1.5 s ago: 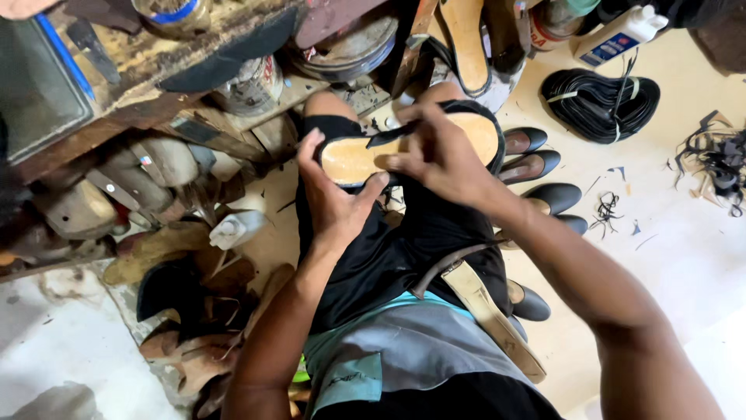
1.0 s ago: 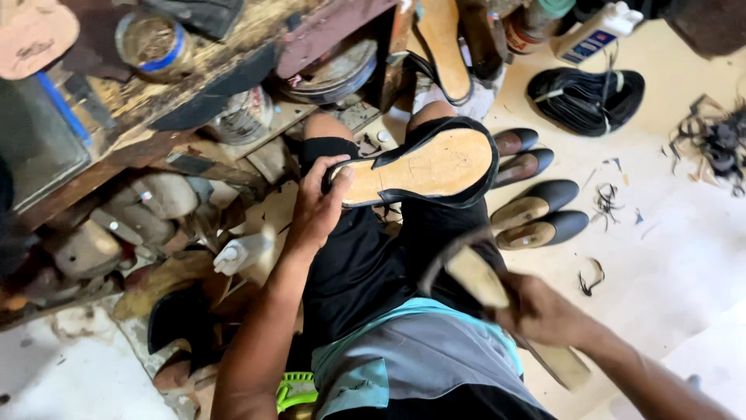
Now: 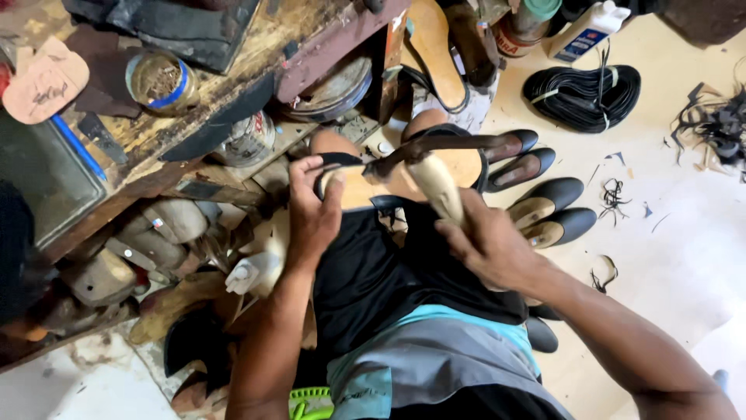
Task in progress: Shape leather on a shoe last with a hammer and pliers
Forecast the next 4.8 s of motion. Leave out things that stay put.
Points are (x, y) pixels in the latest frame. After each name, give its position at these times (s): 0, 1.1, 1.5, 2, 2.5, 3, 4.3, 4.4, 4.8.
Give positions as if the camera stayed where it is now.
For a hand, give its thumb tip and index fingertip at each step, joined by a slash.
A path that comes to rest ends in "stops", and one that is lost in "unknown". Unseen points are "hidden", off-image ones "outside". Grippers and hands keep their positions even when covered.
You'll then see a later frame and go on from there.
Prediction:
wooden shoe last with black leather upper: (402, 177) (410, 182) (417, 203) (412, 169) (417, 168) (414, 164) (257, 200) (259, 196) (279, 189)
hammer with wooden handle: (441, 189) (488, 296) (488, 305) stops
left hand: (339, 171)/(321, 159) (345, 211)/(336, 185) (372, 238)/(369, 208) (380, 231)/(367, 204) (400, 198)/(394, 177) (393, 185)/(389, 173) (244, 203)/(220, 174) (245, 199)/(226, 169) (272, 187)/(244, 144)
right hand: (442, 226)/(447, 211) (484, 307)/(497, 313) (515, 158)/(497, 160) (463, 151)/(474, 150) (472, 152)/(492, 164) (468, 157)/(480, 160) outside outside (379, 41)/(376, 37)

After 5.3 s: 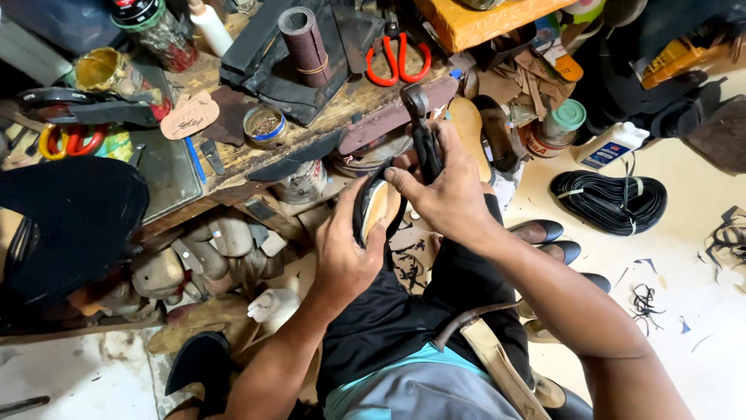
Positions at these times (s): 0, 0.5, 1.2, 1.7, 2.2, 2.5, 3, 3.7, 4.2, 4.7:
wooden shoe last with black leather upper: (378, 208) (377, 211) (418, 182) (449, 212) (461, 233) (457, 222) (435, 235) (417, 245) (418, 246) (407, 232)
black lasting pliers: (423, 131) (437, 130) (486, 216) (479, 237) (497, 261) (473, 257) (459, 247) (444, 253) (487, 221) (400, 70)
left hand: (380, 216)/(370, 173) (373, 225)/(363, 184) (410, 193)/(411, 150) (451, 217)/(465, 185) (462, 239)/(486, 217) (458, 229)/(480, 206) (440, 236)/(449, 197) (427, 213)/(433, 206) (416, 222)/(422, 208) (393, 196)/(395, 187)
right hand: (389, 170)/(410, 130) (416, 160)/(421, 126) (473, 215)/(469, 242) (464, 248)/(459, 267) (488, 276)/(498, 303) (461, 261)/(463, 266) (456, 254)/(458, 256) (442, 265)/(445, 270) (462, 235)/(470, 250) (403, 99)/(405, 80)

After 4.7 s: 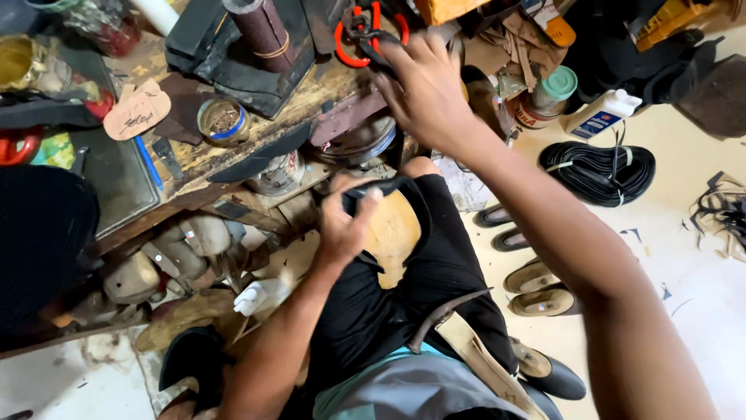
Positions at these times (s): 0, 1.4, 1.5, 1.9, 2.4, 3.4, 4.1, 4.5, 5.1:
wooden shoe last with black leather upper: (392, 230) (423, 258) (424, 255) (424, 250) (427, 244) (346, 281) (355, 288) (348, 278) (352, 304)
hammer with wooden handle: (476, 355) (548, 269) (559, 274) (517, 328) (478, 357) stops
black lasting pliers: (375, 47) (401, 69) stops
left hand: (375, 192)/(376, 181) (447, 238)/(425, 226) (449, 239)/(427, 227) (443, 234)/(433, 221) (384, 221)/(390, 184) (302, 259)/(300, 255) (310, 268)/(311, 276) (307, 260)/(309, 266) (311, 285)/(320, 281)
right hand: (380, 83)/(381, 59) (521, 277)/(526, 279) (519, 271)/(509, 258) (508, 347)/(510, 350) (450, 329)/(455, 270) (381, 244)/(382, 238) (382, 243)/(390, 249) (378, 236)/(386, 242) (369, 250)/(362, 253)

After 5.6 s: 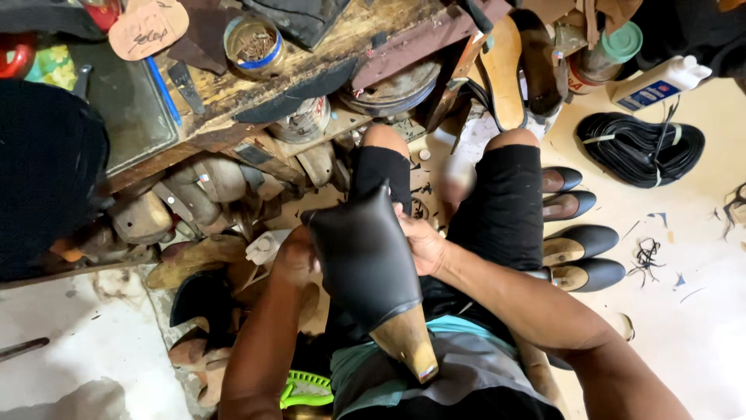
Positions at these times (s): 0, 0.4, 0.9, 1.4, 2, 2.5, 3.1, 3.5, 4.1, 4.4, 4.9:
wooden shoe last with black leather upper: (373, 278) (372, 269) (372, 251) (403, 172) (422, 164) (421, 168) (408, 175) (407, 173) (406, 169) (410, 165) (417, 165)
black lasting pliers: (478, 14) (478, 14) (478, 14) (478, 14) (478, 14) outside (411, 223) (398, 217) (392, 212) (393, 208) (406, 226)
left hand: (335, 231)/(347, 218) (327, 229)/(342, 212) (327, 221)/(339, 208) (375, 180)/(373, 178) (366, 197)/(375, 160) (354, 190)/(382, 160) (357, 194)/(379, 166) (359, 195)/(381, 166) (352, 192)/(375, 161) (382, 185)/(384, 150) (381, 180)/(395, 153)
right hand: (395, 219)/(383, 225) (391, 212)/(374, 223) (414, 306)/(410, 266) (397, 193)/(397, 169) (397, 194)/(382, 188) outside (403, 228)/(407, 252) (387, 223)/(390, 248) (386, 219)/(395, 224) (391, 217)/(394, 221) (397, 238)/(399, 228)

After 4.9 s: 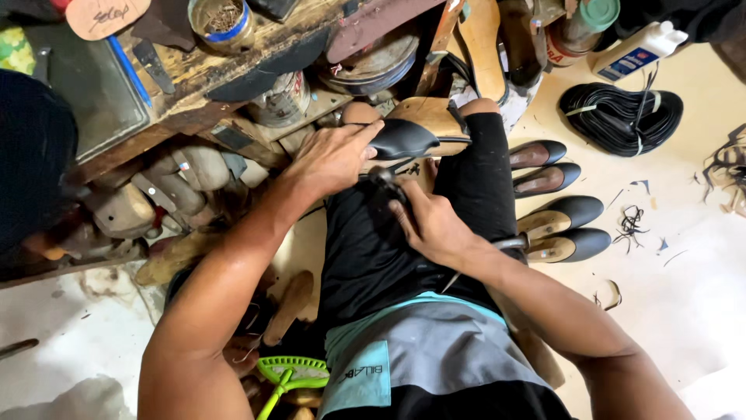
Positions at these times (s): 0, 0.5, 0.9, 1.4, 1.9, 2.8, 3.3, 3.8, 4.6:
wooden shoe last with black leather upper: (404, 135) (400, 138) (393, 140) (448, 92) (440, 128) (429, 130) (432, 131) (432, 128) (443, 117)
black lasting pliers: (396, 196) (391, 177) (346, 157) (578, 73) (487, 144) (473, 143) (474, 146) (518, 151) (559, 158)
left hand: (369, 152)/(381, 125) (352, 156)/(378, 123) (347, 192)/(312, 164) (444, 102)/(433, 37) (453, 133)/(462, 85) (445, 134)/(461, 92) (465, 115)/(455, 101) (457, 125)/(461, 94) (449, 121)/(455, 73)
right hand: (388, 209)/(389, 199) (385, 181)/(390, 172) (372, 178)/(360, 141) (514, 98)/(525, 91) (465, 156)/(471, 176) (473, 162)/(478, 159) (474, 166)/(482, 160) (498, 179)/(499, 156) (507, 169)/(534, 135)

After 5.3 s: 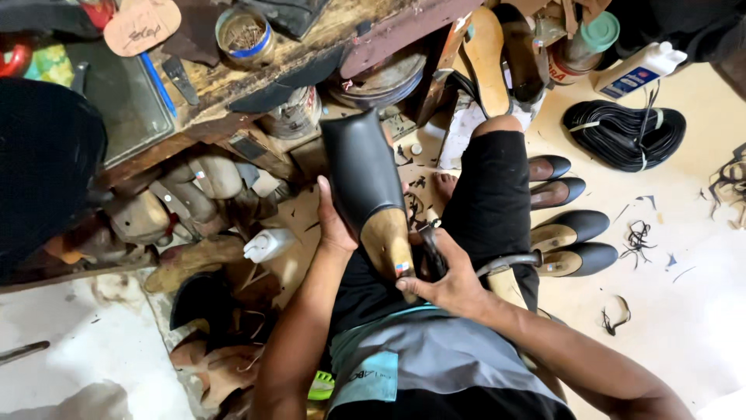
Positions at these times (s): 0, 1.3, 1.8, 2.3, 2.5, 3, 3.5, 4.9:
wooden shoe last with black leather upper: (371, 198) (396, 191) (410, 145) (442, 143) (440, 143) (438, 145) (443, 144) (446, 133)
black lasting pliers: (431, 251) (479, 270) (510, 219) (460, 189) (468, 173) (472, 177) (448, 186) (459, 163)
left hand: (321, 175)/(352, 159) (344, 171)/(379, 155) (423, 171)/(390, 120) (440, 164)/(447, 113) (433, 165)/(445, 119) (423, 184)/(436, 118) (413, 167)/(429, 131) (428, 169)/(435, 119)
right hand: (396, 282)/(412, 237) (446, 299)/(461, 252) (493, 209)/(479, 215) (446, 189)/(440, 209) (453, 185)/(449, 198) (490, 214)/(483, 184) (460, 209)/(466, 176) (481, 182)/(485, 150)

